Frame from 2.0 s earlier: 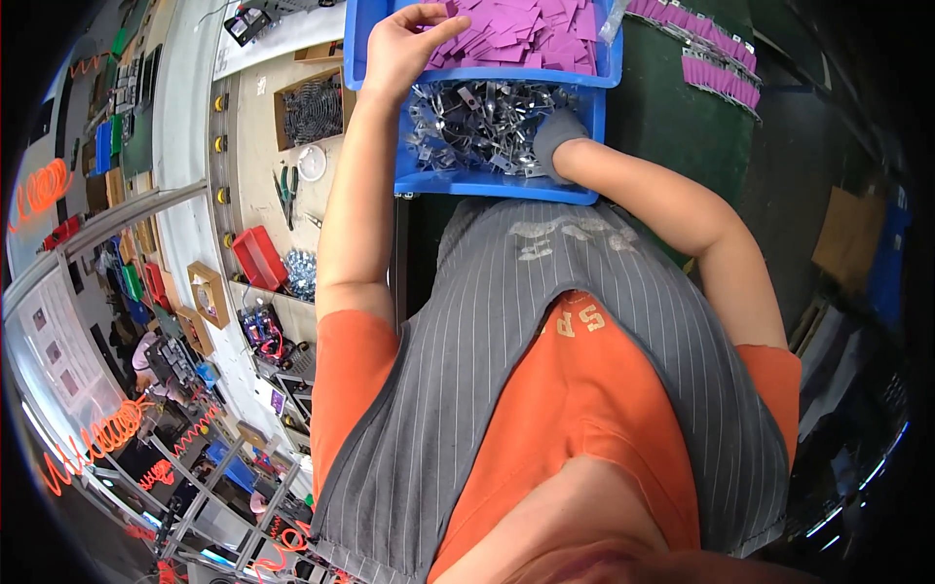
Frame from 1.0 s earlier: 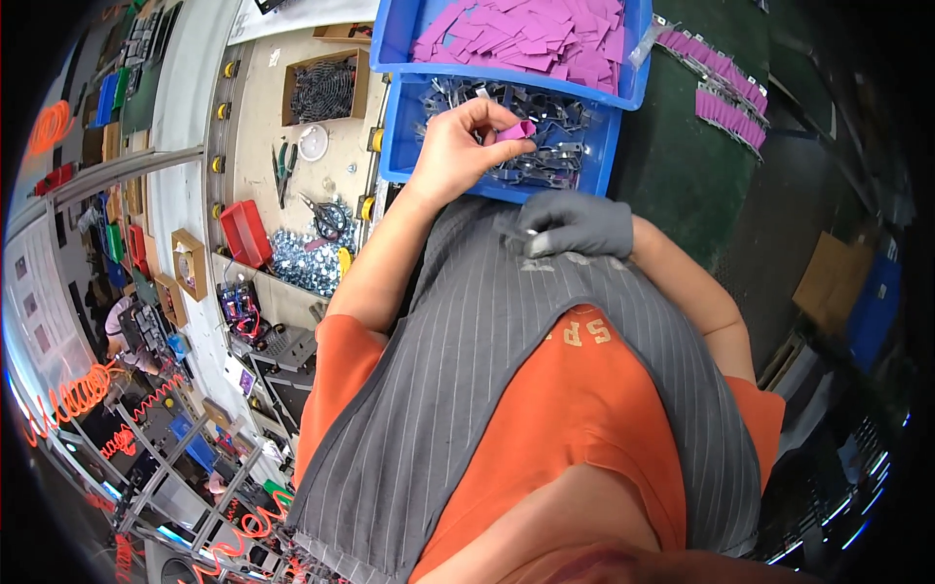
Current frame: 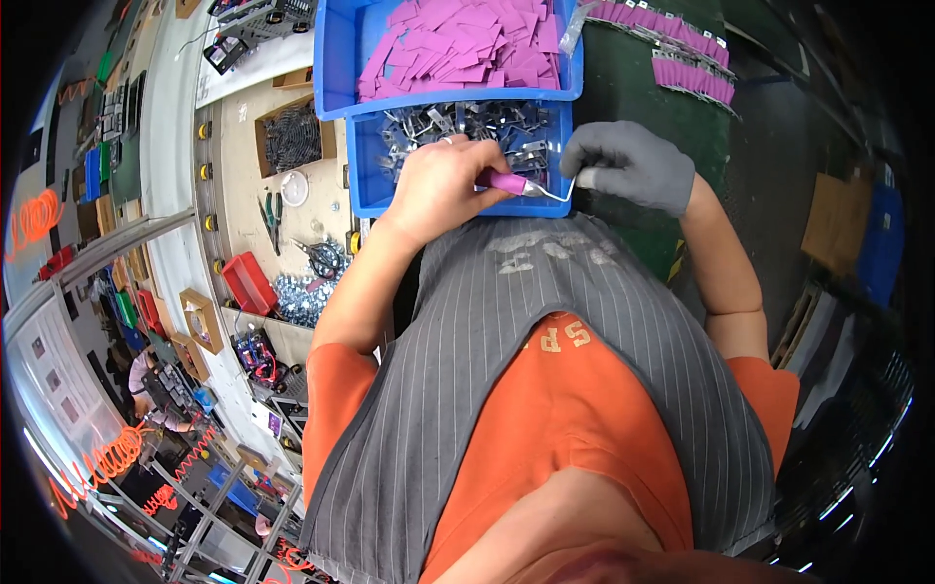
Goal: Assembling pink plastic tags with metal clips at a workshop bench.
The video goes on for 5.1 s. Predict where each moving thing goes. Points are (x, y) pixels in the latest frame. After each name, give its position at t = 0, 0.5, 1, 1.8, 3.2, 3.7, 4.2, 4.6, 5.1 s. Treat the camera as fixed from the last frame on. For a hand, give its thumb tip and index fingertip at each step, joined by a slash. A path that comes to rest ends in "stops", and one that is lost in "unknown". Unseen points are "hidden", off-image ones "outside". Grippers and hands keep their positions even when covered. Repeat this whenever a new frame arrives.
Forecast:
pink plastic sleeve: (507, 182) (555, 134) (623, 76) hidden hidden hidden hidden hidden hidden
bent metal clip: (548, 191) (567, 159) (622, 97) hidden hidden hidden hidden hidden hidden
pink plastic sleeve: hidden hidden hidden hidden hidden (402, 47) (493, 132) (518, 148) (524, 163)
bent metal clip: hidden hidden hidden hidden hidden (539, 158) (564, 153) (570, 178) (567, 164)
left hand: (510, 190)/(497, 173) (520, 136)/(524, 120) (544, 151)/(552, 146) (531, 191)/(535, 188) (444, 52)/(452, 37) (415, 52)/(425, 44) (506, 140)/(488, 134) (523, 155)/(518, 135) (527, 184)/(546, 122)
right hand: (590, 185)/(565, 166) (605, 172)/(597, 158) (645, 117)/(646, 104) (638, 82)/(643, 71) (519, 163)/(511, 149) (557, 169)/(548, 156) (630, 175)/(608, 135) (628, 177)/(598, 146) (612, 147)/(583, 130)

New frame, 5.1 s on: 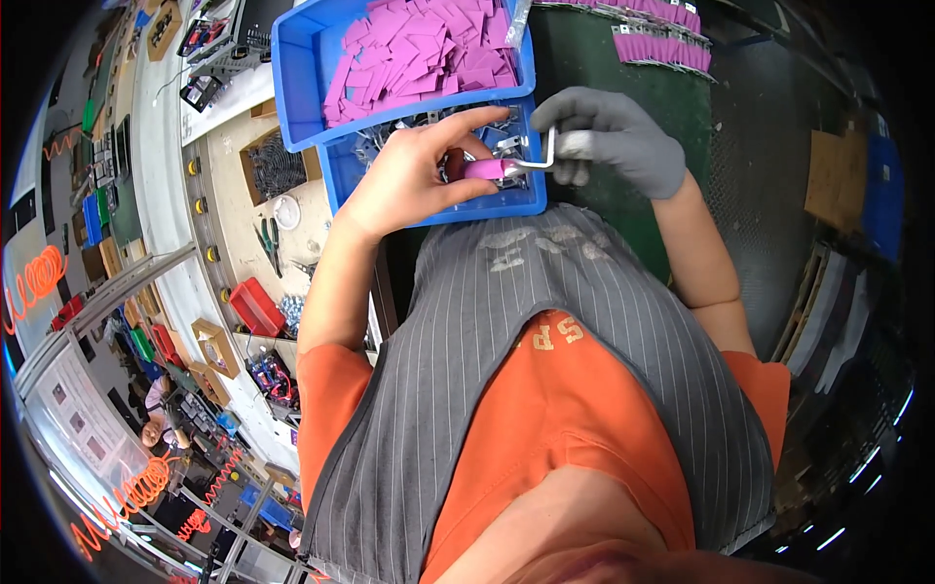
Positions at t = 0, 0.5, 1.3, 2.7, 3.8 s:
pink plastic sleeve: (484, 169) (585, 65) (609, 44) stops
bent metal clip: (529, 164) (589, 86) hidden hidden hidden
left hand: (493, 188)/(504, 123) (478, 174)/(482, 159) (492, 209)/(494, 204) (411, 82)/(403, 54) (487, 160)/(496, 136)
right hand: (572, 139)/(542, 125) (619, 101)/(621, 87) (589, 84)/(593, 67) (549, 165)/(528, 159) (550, 145)/(536, 123)

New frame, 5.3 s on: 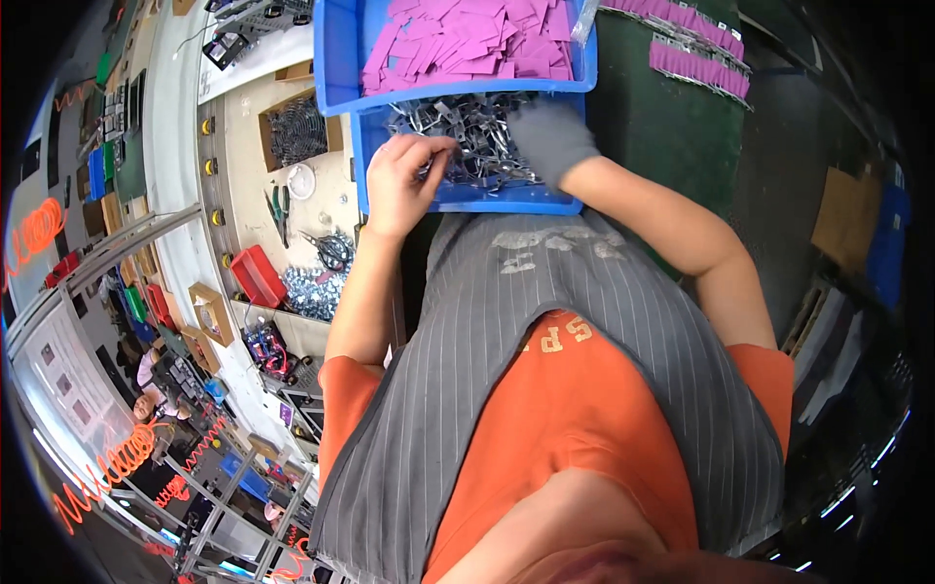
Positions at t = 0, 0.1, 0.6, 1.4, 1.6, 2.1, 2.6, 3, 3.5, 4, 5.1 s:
pink plastic sleeve: hidden hidden hidden (423, 35) (411, 20) (422, 113) (430, 124) (484, 140) (517, 175) (530, 182) (648, 50)
bent metal clip: hidden hidden hidden hidden hidden hidden hidden (535, 164) (538, 182) (567, 189) hidden
left hand: (449, 156)/(453, 149) (442, 137)/(446, 128) (442, 50)/(424, 36) (428, 36)/(425, 34) (414, 19)/(417, 16) (395, 126)/(407, 114) (402, 141)/(411, 133) (478, 161)/(466, 157) (515, 188)/(522, 165) (538, 195)/(543, 177) (495, 179)/(502, 171)
right hand: (536, 146)/(537, 140) (523, 138)/(522, 133) (518, 129)/(520, 127) (509, 126)/(511, 124) (520, 133)/(518, 126) (547, 148)/(543, 139) (532, 152)/(532, 140) (546, 166)/(533, 164) (551, 191)/(560, 178) (595, 172)/(579, 157) (651, 61)/(657, 55)

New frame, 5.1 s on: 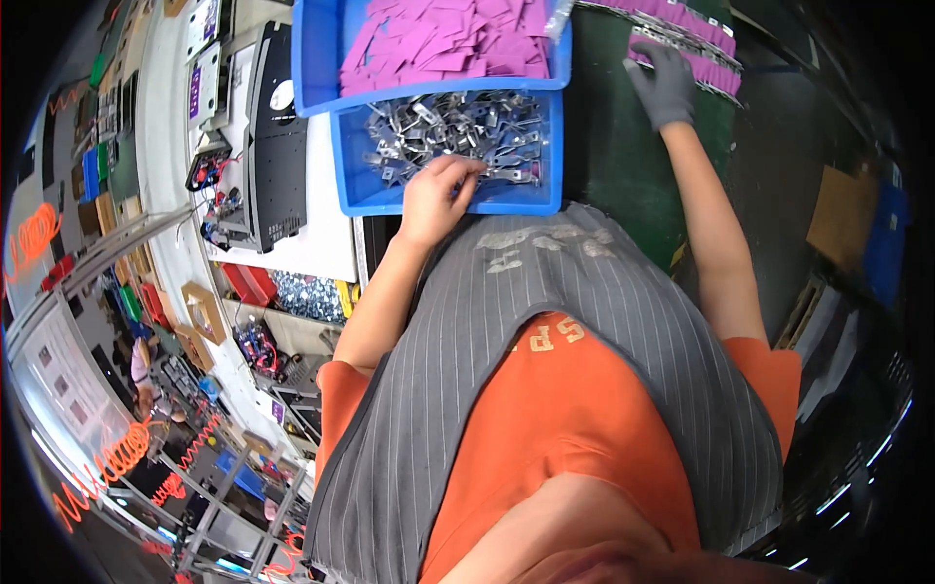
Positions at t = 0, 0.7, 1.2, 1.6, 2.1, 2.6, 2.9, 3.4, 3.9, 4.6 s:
pink plastic sleeve: hidden hidden hidden (371, 26) (404, 143) (414, 165) (409, 183) (432, 175) (450, 198) (510, 196)
bent metal clip: hidden hidden hidden (493, 150) (475, 169) (444, 140) (445, 149) (458, 174) (475, 217) (531, 186)
left hand: (475, 178)/(481, 170) (394, 102)/(397, 94) (433, 43)/(423, 35) (379, 34)/(377, 27) (417, 144)/(407, 155) (435, 169)/(415, 175) (440, 187)/(419, 189) (452, 171)/(443, 167) (470, 196)/(466, 168) (511, 196)/(518, 178)
right hand: (636, 58)/(643, 52) (519, 148)/(517, 137) (490, 169)/(474, 147) (505, 163)/(481, 152) (511, 153)/(482, 137) (495, 120)/(476, 116) (493, 136)/(483, 144) (554, 190)/(528, 202) (561, 237)/(534, 261) (554, 186)/(542, 159)

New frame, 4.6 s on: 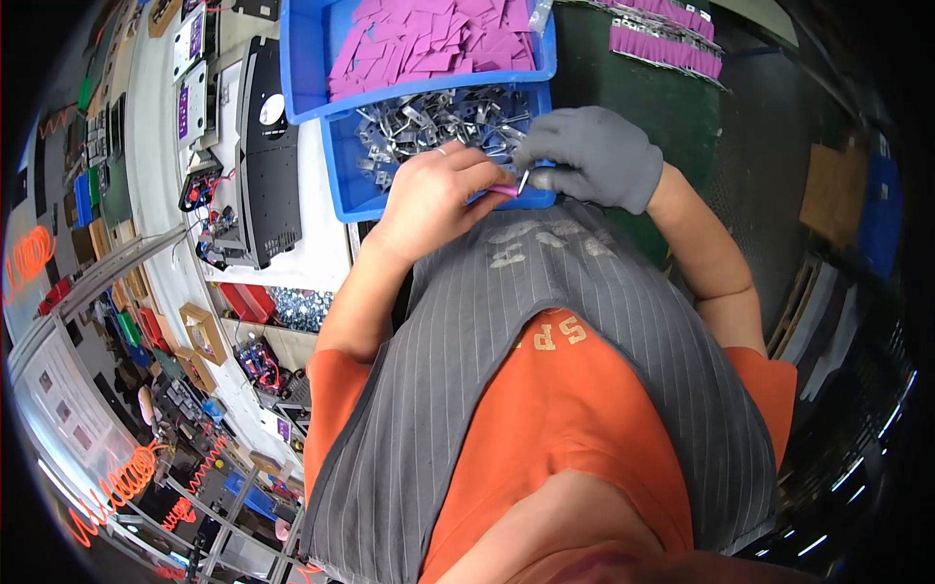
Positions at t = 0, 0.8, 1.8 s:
pink plastic sleeve: (504, 190) (607, 34) (598, 37)
left hand: (504, 193)/(510, 173) (484, 187)/(489, 180) (407, 51)/(400, 41)
right hand: (547, 179)/(532, 154) (608, 52)/(606, 37) (470, 142)/(469, 146)

